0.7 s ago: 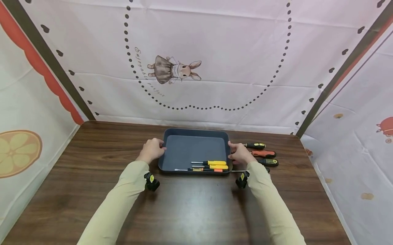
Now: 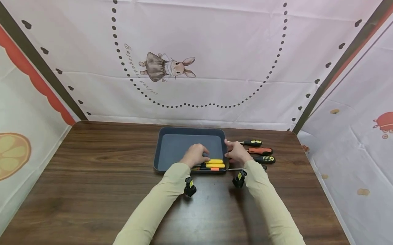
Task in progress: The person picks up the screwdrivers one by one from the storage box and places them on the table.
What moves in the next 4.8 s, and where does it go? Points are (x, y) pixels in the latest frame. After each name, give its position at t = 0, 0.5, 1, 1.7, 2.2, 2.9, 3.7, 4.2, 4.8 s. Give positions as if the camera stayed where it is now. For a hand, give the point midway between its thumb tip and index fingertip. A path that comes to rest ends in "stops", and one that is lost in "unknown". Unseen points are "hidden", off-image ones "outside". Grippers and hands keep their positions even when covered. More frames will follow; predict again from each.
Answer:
yellow screwdriver with black collar: (208, 161) (207, 161) (207, 161) (189, 150) (161, 143) (134, 140) (142, 139) stops
left hand: (202, 156) (205, 160) (205, 161) (188, 149) (159, 142) (134, 139) (140, 138) stops

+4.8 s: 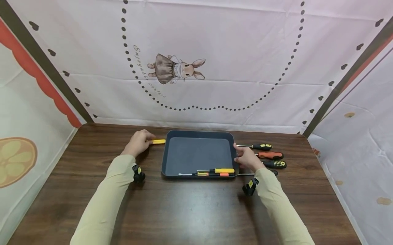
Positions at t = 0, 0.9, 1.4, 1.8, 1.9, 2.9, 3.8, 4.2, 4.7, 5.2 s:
yellow screwdriver with black collar: (216, 171) (216, 171) (216, 170) (216, 170) (216, 170) (185, 151) (143, 146) stops
left hand: (148, 139) (208, 157) (216, 167) (216, 169) (216, 170) (187, 151) (145, 145) stops

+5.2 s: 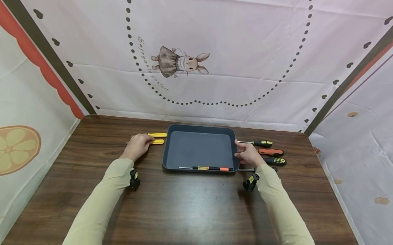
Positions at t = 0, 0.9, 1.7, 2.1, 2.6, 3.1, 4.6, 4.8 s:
slim black and orange screwdriver: (214, 169) (214, 169) (214, 169) (214, 169) (214, 169) (214, 169) (207, 158) (197, 151)
left hand: (146, 141) (148, 141) (147, 142) (153, 140) (181, 141) (208, 156) (206, 159) (195, 152)

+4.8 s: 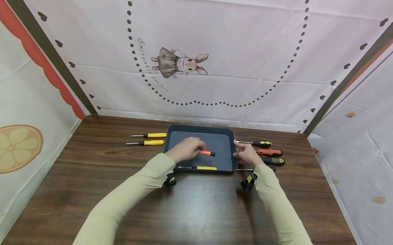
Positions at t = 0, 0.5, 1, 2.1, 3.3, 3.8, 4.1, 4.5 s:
slim black and orange screwdriver: (196, 150) (173, 147) (151, 146) (143, 150) stops
left hand: (194, 152) (172, 148) (151, 145) (143, 150) (145, 150) (180, 149) (199, 160) (203, 166)

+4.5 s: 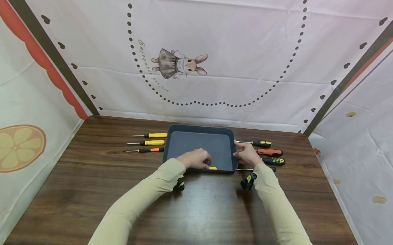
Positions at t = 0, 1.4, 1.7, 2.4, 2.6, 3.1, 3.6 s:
yellow flathead screwdriver: (199, 167) (197, 162) (189, 153) (161, 150) (152, 150) (139, 153) (140, 158)
left hand: (203, 165) (199, 161) (192, 153) (162, 149) (155, 149) (143, 152) (144, 157)

